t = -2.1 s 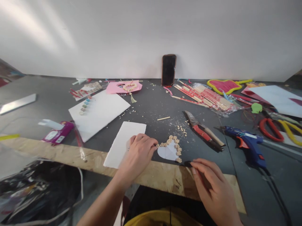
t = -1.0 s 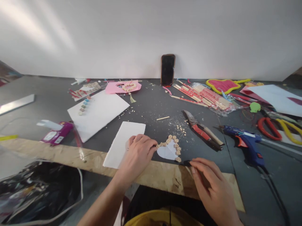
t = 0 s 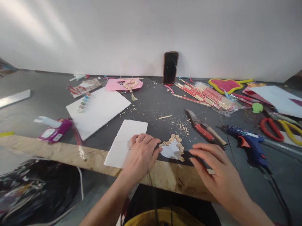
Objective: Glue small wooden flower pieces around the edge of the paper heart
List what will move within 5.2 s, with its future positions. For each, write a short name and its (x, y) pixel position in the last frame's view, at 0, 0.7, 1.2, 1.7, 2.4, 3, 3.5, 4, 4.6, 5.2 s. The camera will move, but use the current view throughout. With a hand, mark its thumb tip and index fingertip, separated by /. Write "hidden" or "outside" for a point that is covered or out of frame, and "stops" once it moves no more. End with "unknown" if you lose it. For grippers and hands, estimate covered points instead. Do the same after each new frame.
right hand: (193, 158)/(189, 152) (166, 142)/(164, 142) (165, 141)/(164, 142) (165, 142)/(163, 141) (168, 141)/(167, 141) (168, 141)/(166, 142) (174, 141)/(170, 136) (187, 143)/(184, 138) (222, 177)/(212, 174) (225, 186)/(224, 197)

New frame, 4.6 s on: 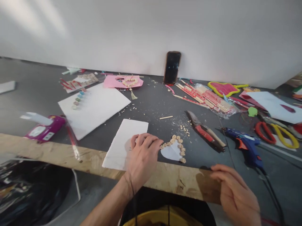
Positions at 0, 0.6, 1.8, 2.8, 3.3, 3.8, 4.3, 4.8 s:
left hand: (157, 145)/(164, 143) (166, 148)/(166, 143) (164, 144)/(165, 146) (165, 143)/(166, 146) (165, 145)/(166, 147) (166, 146)/(166, 146) (161, 148)/(163, 145) (163, 147)/(165, 146)
right hand: (223, 178)/(214, 176) (226, 187)/(225, 198) (224, 185)/(221, 195) stops

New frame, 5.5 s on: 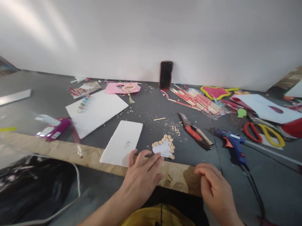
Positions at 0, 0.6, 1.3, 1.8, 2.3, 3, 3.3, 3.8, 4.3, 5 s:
left hand: (163, 172)/(164, 159) (166, 175)/(163, 158) (163, 170)/(161, 155) (161, 167)/(162, 155) (162, 168)/(162, 155) (161, 167)/(162, 155) stops
right hand: (205, 174)/(197, 176) (195, 163)/(189, 158) (165, 135)/(164, 130) (165, 139)/(163, 130) (167, 141)/(164, 140) (167, 141)/(163, 139) (168, 141)/(163, 139) (168, 137)/(163, 135) (166, 133)/(163, 131) (163, 137)/(160, 133)

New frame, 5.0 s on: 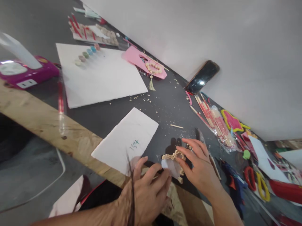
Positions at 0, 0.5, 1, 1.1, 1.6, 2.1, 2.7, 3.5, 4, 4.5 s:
left hand: (171, 194)/(171, 177) (171, 195)/(171, 177) (168, 193)/(171, 177) (167, 193)/(170, 178) (168, 191)/(169, 180) (171, 176)/(169, 172) (172, 161)/(171, 159) (171, 160)/(167, 162) (171, 161)/(170, 159) (170, 160)/(170, 161)
right hand: (180, 156)/(177, 148) (180, 156)/(176, 149) (198, 172)/(188, 165) (201, 193)/(188, 191) (178, 197)/(173, 178) (176, 195)/(170, 177) (173, 194)/(172, 177) (169, 194)/(171, 176) stops

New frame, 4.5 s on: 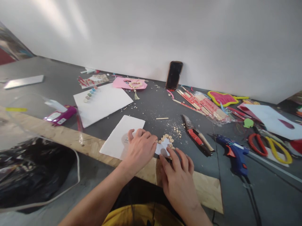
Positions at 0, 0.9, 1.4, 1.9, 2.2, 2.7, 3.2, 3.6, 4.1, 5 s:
left hand: (154, 141)/(156, 143) (152, 142)/(152, 145) (151, 141)/(153, 144) (153, 142)/(155, 142) (154, 140)/(156, 143) (155, 140)/(156, 144) (156, 141)/(156, 142) (152, 142)/(152, 144) (152, 141)/(153, 143) (152, 159)/(158, 158)

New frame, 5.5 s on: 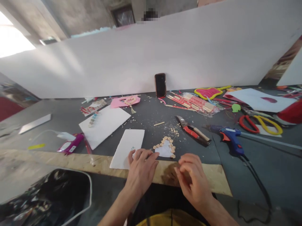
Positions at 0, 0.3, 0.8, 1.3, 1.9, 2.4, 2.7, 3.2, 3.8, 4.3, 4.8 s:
small wooden flower piece: (155, 148) (155, 148) (155, 148) (155, 148) (156, 148) (155, 147) (151, 149) hidden hidden hidden (148, 142)
left hand: (154, 159)/(159, 154) (138, 159)/(139, 168) (138, 169)/(138, 169) (151, 151)/(151, 148) (153, 147)/(154, 148) (151, 148)/(153, 148) (142, 152)/(149, 149) (127, 156)/(130, 144) (130, 166)/(137, 153) (152, 146)/(153, 148) (147, 144)/(149, 142)
right hand: (181, 169)/(180, 174) (205, 177)/(223, 204) (216, 176)/(234, 202) (198, 168)/(209, 181) (194, 167)/(205, 178) (193, 166)/(198, 172) (170, 164)/(166, 155) (148, 159)/(149, 150) (154, 167)/(150, 156) (161, 176)/(156, 166) (162, 166)/(163, 168)

